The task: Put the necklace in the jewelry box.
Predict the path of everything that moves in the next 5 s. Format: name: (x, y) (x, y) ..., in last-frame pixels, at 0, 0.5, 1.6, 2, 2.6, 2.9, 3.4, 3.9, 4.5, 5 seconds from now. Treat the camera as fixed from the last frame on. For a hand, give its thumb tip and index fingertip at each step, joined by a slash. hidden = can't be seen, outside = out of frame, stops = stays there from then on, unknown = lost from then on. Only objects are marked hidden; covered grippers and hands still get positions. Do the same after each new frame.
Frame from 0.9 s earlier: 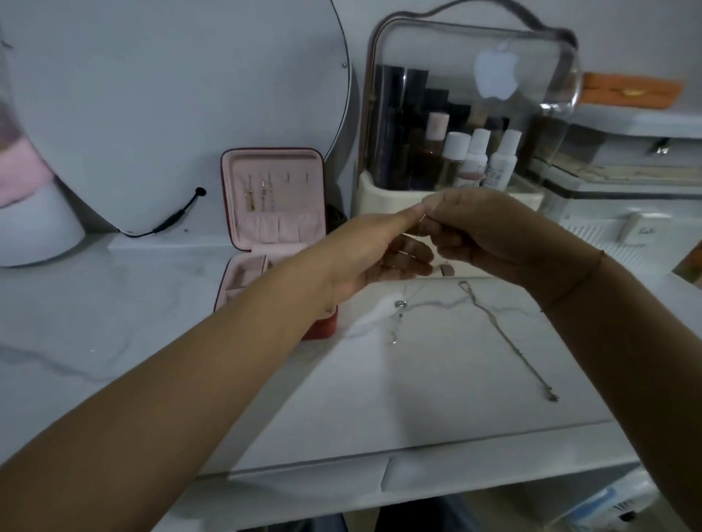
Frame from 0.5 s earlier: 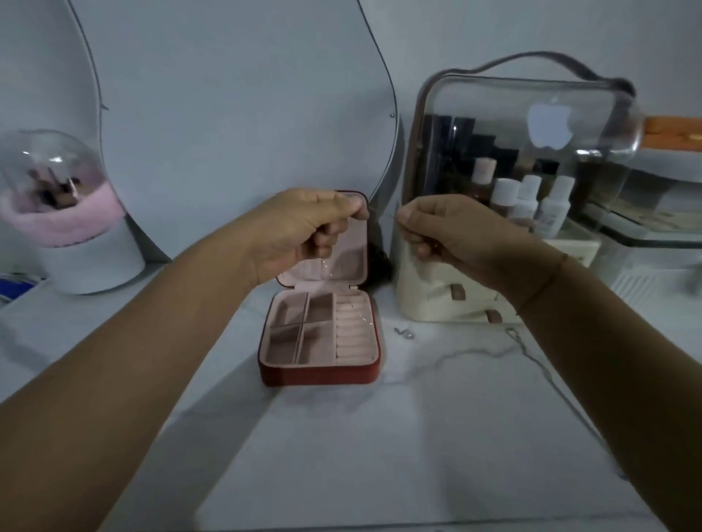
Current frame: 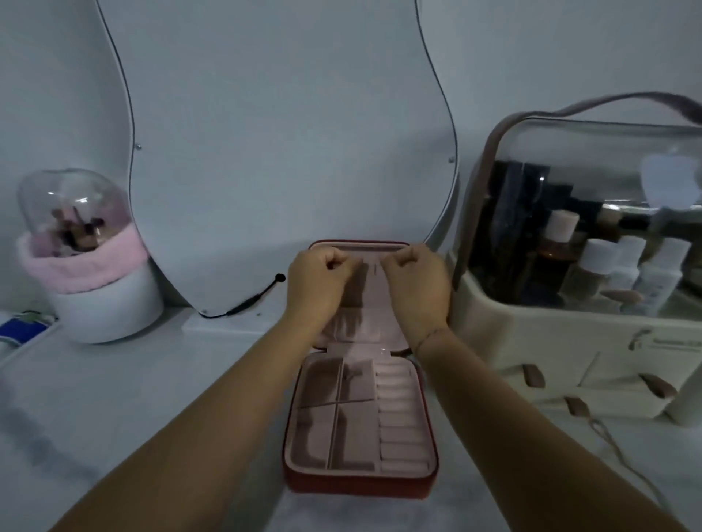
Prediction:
thin silver necklace with drop pendant: (406, 383) (366, 361) (367, 297) (370, 282) stops
silver chain necklace with small pendant: (626, 462) (626, 462) (626, 462) (626, 462) (626, 462) (638, 496) (601, 446) (433, 354) (361, 330) (365, 335)
left hand: (357, 255)/(358, 261) (365, 286)/(367, 299) (344, 283)/(349, 321) (344, 285)/(350, 315) (437, 392)/(422, 405) (430, 399)/(432, 404) (544, 419)/(551, 421) (449, 307)/(458, 319) (380, 251)/(393, 264) (386, 256)/(390, 274)
right hand: (386, 254)/(385, 260) (368, 299)/(371, 305) (386, 248)/(372, 255) (403, 312)/(394, 303) (631, 465)/(642, 468) (626, 458)/(632, 469) (642, 425)/(640, 426) (488, 288)/(473, 281) (393, 252)/(378, 250) (390, 271)/(373, 284)

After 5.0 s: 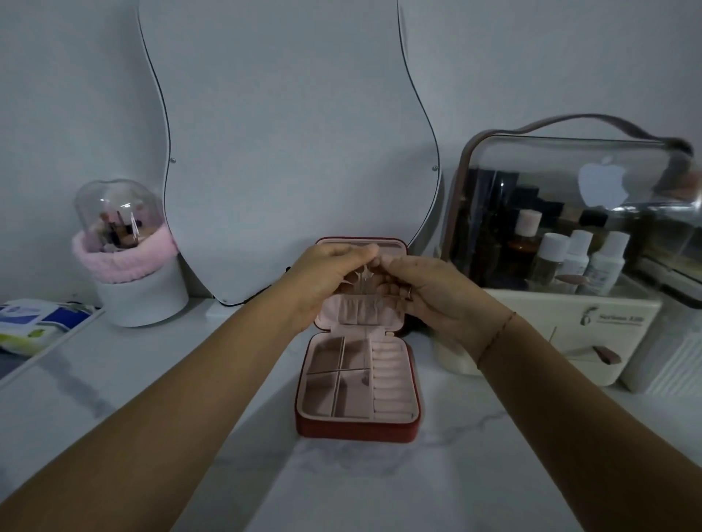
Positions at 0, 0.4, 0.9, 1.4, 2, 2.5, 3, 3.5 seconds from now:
silver chain necklace with small pendant: (365, 324) (365, 313) (369, 315) (411, 320) (389, 326) (384, 353) (399, 350) (389, 305)
left hand: (377, 247)/(380, 261) (380, 231)/(382, 244) (369, 240)/(374, 255) (372, 238)/(378, 247) (380, 248)/(377, 255) (380, 273)/(382, 276) (375, 288)/(374, 295) (363, 282)/(365, 307)
right hand: (381, 260)/(367, 270) (371, 256)/(365, 266) (399, 245)/(392, 248) (388, 250)/(380, 258) (404, 252)/(407, 264) (372, 297)/(367, 302) (387, 347)/(385, 362) (384, 257)/(373, 260)

